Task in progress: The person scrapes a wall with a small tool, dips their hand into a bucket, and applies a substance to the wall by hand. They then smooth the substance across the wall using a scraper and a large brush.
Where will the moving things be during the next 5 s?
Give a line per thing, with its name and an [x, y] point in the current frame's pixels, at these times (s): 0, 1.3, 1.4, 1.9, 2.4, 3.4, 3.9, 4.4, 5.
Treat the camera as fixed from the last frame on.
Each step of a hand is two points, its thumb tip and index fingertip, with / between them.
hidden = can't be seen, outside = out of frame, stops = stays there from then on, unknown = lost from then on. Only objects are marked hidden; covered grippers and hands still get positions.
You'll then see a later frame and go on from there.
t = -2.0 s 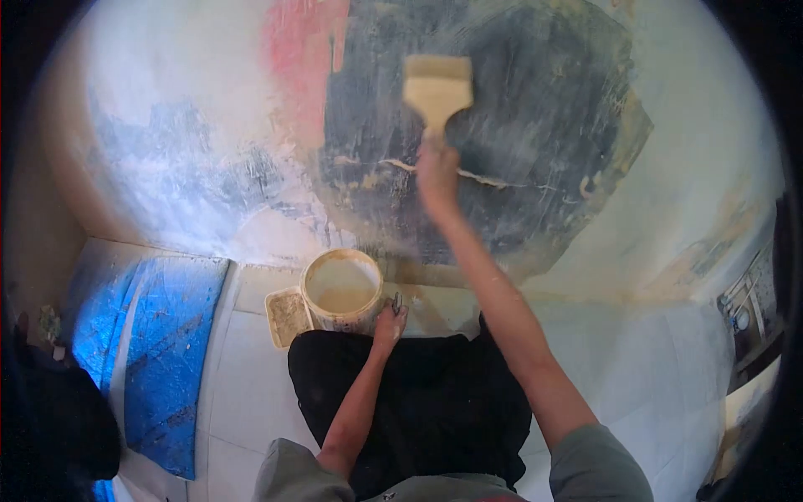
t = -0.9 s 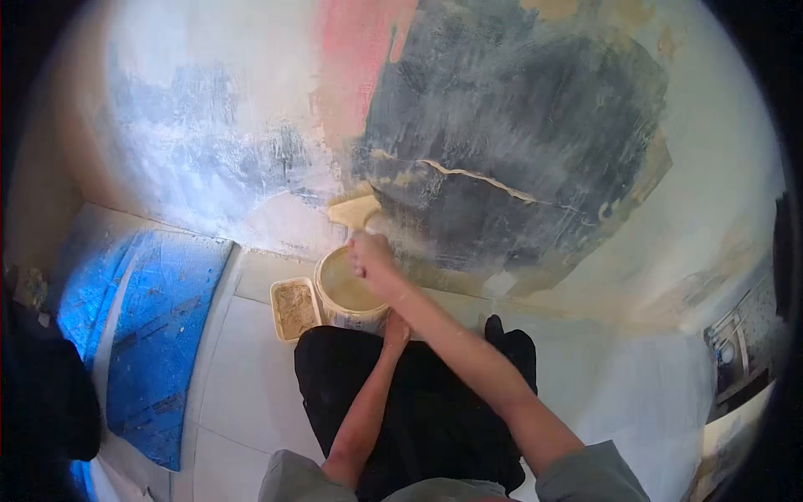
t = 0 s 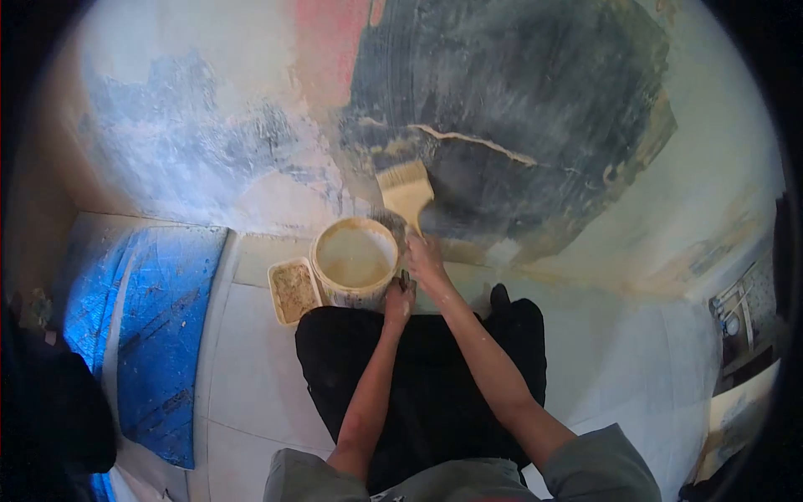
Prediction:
wide cream paint brush: [408, 198] [486, 241] [480, 261] [637, 80] [535, 202] [503, 240] stops
small flat metal scraper: [404, 280] [408, 282] [408, 283] [409, 285] [417, 284] outside outside outside [621, 35]
left hand: [412, 281]/[405, 284] [418, 287]/[407, 286] [417, 288]/[407, 287] [416, 293]/[407, 287] [427, 287]/[417, 287] [610, 28]/outside [621, 22]/outside [616, 25]/[638, 12] [602, 48]/[622, 24]
right hand: [410, 227]/[410, 243] [489, 263]/[483, 277] [486, 270]/[482, 281] [639, 107]/[632, 119] [522, 236]/[518, 248] [496, 260]/[488, 273] stops

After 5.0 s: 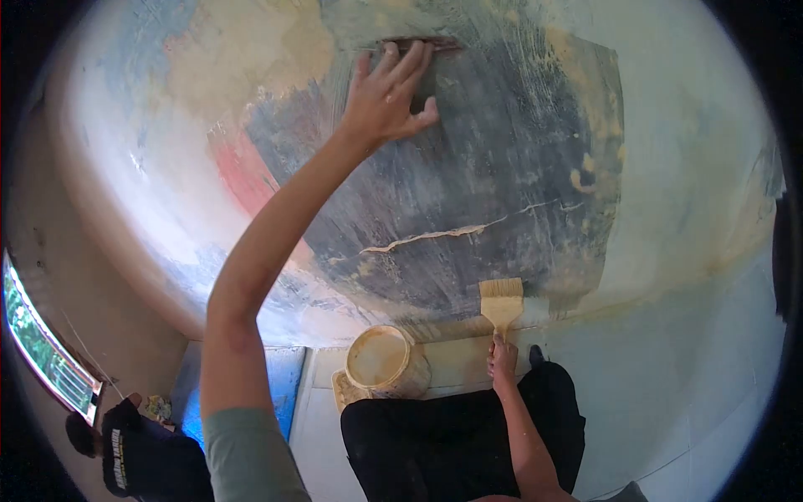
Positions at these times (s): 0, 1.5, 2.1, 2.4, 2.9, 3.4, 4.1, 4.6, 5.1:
small flat metal scraper: [418, 44] [424, 37] [353, 14] [433, 31] outside outside [311, 44] [378, 63] [376, 31]
left hand: [416, 80]/[405, 33] [424, 72]/[405, 30] [409, 60]/[386, 22] [445, 63]/[431, 18] [434, 41]/outside [447, 51]/[445, 6] [353, 86]/[335, 49] [388, 96]/[377, 59] [443, 60]/[438, 25]

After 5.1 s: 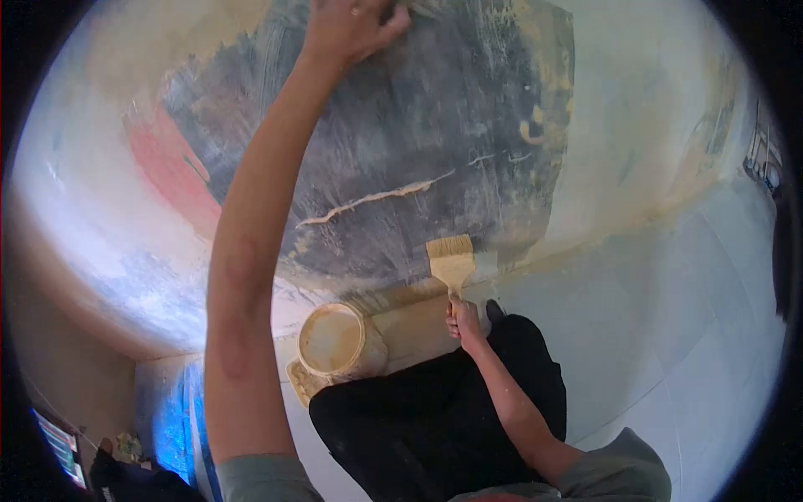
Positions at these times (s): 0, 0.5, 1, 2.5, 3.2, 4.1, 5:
small flat metal scraper: outside outside hidden [489, 21] outside outside outside
left hand: [401, 4]/outside outside outside [475, 54]/[495, 27] [467, 4]/outside [476, 2]/outside [446, 11]/outside

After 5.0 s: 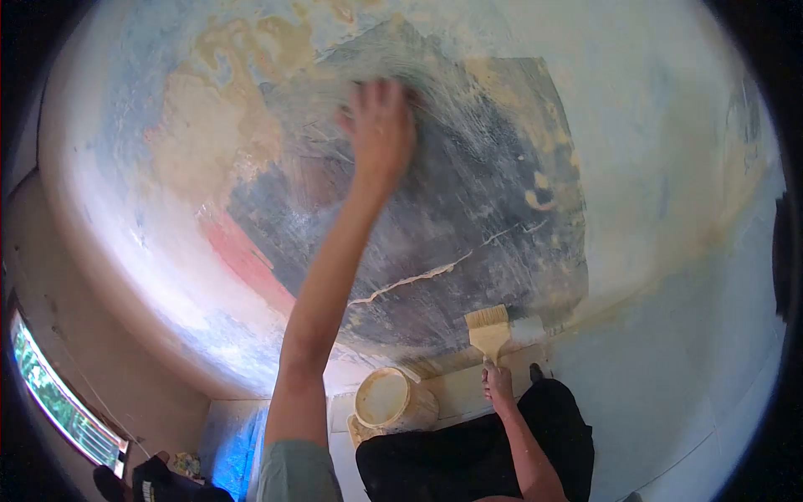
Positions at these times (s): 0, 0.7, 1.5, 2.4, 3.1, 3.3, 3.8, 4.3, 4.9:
wide cream paint brush: [488, 335] [483, 162] [461, 202] [479, 163] [326, 109] [284, 100] [403, 245] [393, 254] [381, 265]
small flat metal scraper: [389, 87] [444, 383] [456, 384] [457, 384] [456, 389] [451, 389] [450, 391] [458, 391] [452, 395]
left hand: [410, 117]/[406, 92] [447, 382]/[445, 377] [456, 380]/[460, 381] [459, 381]/[464, 381] [451, 383]/[454, 380] [448, 385]/[449, 381] [448, 389]/[448, 383] [454, 388]/[454, 381] [449, 391]/[450, 388]
right hand: [485, 359]/[485, 378] [532, 218]/[510, 175] [496, 221]/[489, 194] [523, 213]/[504, 177] [279, 17]/[282, 3] [307, 104]/[300, 83] [429, 258]/[431, 243] [258, 68]/[261, 57] [409, 282]/[403, 263]

